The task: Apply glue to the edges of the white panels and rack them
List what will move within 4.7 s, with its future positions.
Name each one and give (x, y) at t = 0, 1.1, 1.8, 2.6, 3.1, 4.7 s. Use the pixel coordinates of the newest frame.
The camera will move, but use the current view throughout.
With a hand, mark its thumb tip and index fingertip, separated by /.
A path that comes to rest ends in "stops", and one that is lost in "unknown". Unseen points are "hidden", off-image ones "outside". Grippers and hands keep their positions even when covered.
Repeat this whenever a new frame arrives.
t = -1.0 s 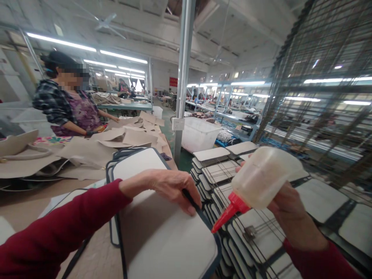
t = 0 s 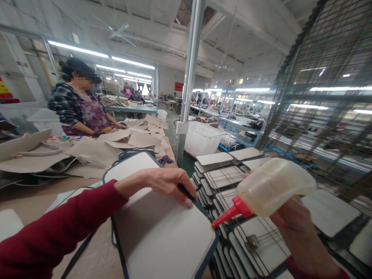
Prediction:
glue squeeze bottle with red nozzle: (270, 188) (267, 195) (266, 198) (273, 200) (265, 190) (239, 185)
white panel with dark edging: (158, 221) (146, 218) (149, 208) (152, 206) (166, 205) (161, 212)
left hand: (194, 211)/(197, 212) (185, 185)/(182, 191) (182, 177)/(181, 182) (177, 167)/(176, 171) (177, 167)/(173, 170) (169, 172)/(168, 175)
right hand: (275, 189)/(267, 174) (278, 199)/(273, 177) (274, 198)/(271, 181) (276, 204)/(283, 189) (272, 193)/(272, 188) (244, 185)/(246, 182)

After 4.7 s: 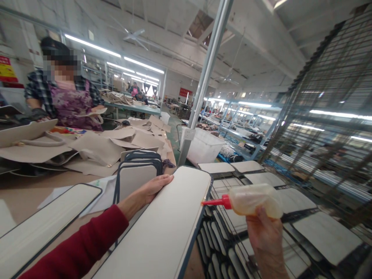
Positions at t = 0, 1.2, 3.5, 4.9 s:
glue squeeze bottle with red nozzle: (251, 201) (255, 212) (297, 264) (277, 247)
white panel with dark edging: (167, 221) (176, 211) (192, 185) (210, 178)
left hand: (177, 178)/(175, 182) (182, 165)/(184, 166) (178, 161)/(180, 161) (194, 163)/(195, 165)
right hand: (258, 202)/(258, 198) (263, 216)/(262, 204) (283, 270)/(304, 274) (292, 255)/(279, 242)

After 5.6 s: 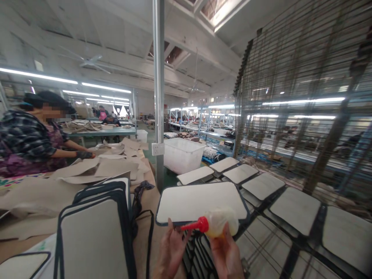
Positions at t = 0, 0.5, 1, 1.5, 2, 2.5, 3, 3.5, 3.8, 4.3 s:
glue squeeze bottle with red nozzle: (219, 224) (215, 234) (249, 259) (304, 224) (298, 221) (304, 230) (306, 239) (307, 241) (311, 243) (325, 252)
white panel with dark edging: (201, 203) (196, 211) (180, 218) (171, 234) (163, 239) (161, 239) (156, 238) (154, 236) (154, 236) (161, 235)
left hand: (175, 219)/(179, 213) (182, 201)/(180, 188) (186, 195)/(189, 185) (181, 207)/(194, 198) (179, 210)/(192, 207) (177, 210)/(192, 204) (174, 210)/(188, 202) (172, 209)/(186, 201) (171, 208)/(186, 201) (172, 206)/(185, 197)
right hand: (229, 223)/(221, 216) (226, 232)/(220, 223) (263, 256)/(251, 245) (318, 230)/(316, 217) (309, 227)/(300, 212) (321, 240)/(306, 209) (323, 246)/(305, 214) (324, 248)/(305, 208) (327, 252)/(315, 216) (339, 261)/(342, 241)

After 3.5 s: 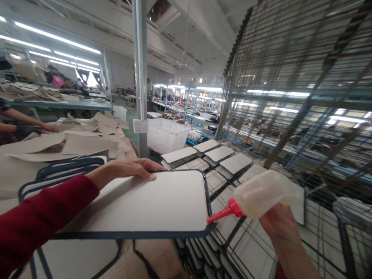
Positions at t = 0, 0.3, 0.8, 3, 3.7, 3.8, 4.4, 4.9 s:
glue squeeze bottle with red nozzle: (262, 195) (264, 196) (272, 200) hidden (213, 195) (212, 196) (207, 200) (204, 206)
white panel with dark edging: (138, 203) (139, 203) (146, 202) (140, 218) (142, 218) (143, 217) (149, 206) (153, 197)
left hand: (157, 180)/(170, 174) (156, 179)/(170, 174) (157, 178)/(169, 171) (143, 186)/(151, 176) (144, 184)/(150, 176) (144, 183)/(150, 175) (147, 178)/(150, 171) (148, 174)/(147, 168)
right hand: (272, 197)/(265, 173) (274, 199)/(270, 178) (279, 204)/(283, 193) unknown

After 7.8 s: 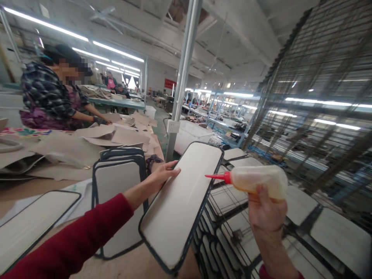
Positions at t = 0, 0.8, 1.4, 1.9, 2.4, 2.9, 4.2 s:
glue squeeze bottle with red nozzle: (255, 180) (261, 191) (257, 202) (254, 216) (256, 220) (244, 202) (273, 198)
white panel with dark edging: (183, 199) (182, 205) (181, 202) (181, 196) (181, 193) (191, 204) (208, 210)
left hand: (183, 170)/(178, 162) (183, 176)/(186, 168) (181, 175)/(184, 168) (179, 173)/(182, 166) (179, 171)/(180, 162) (194, 180)/(196, 172) (212, 186)/(212, 175)
right hand: (259, 181)/(267, 176) (264, 194)/(274, 188) (260, 205)/(264, 201) (253, 222)/(254, 212) (252, 222)/(254, 208) (249, 207)/(255, 198) (280, 207)/(284, 199)

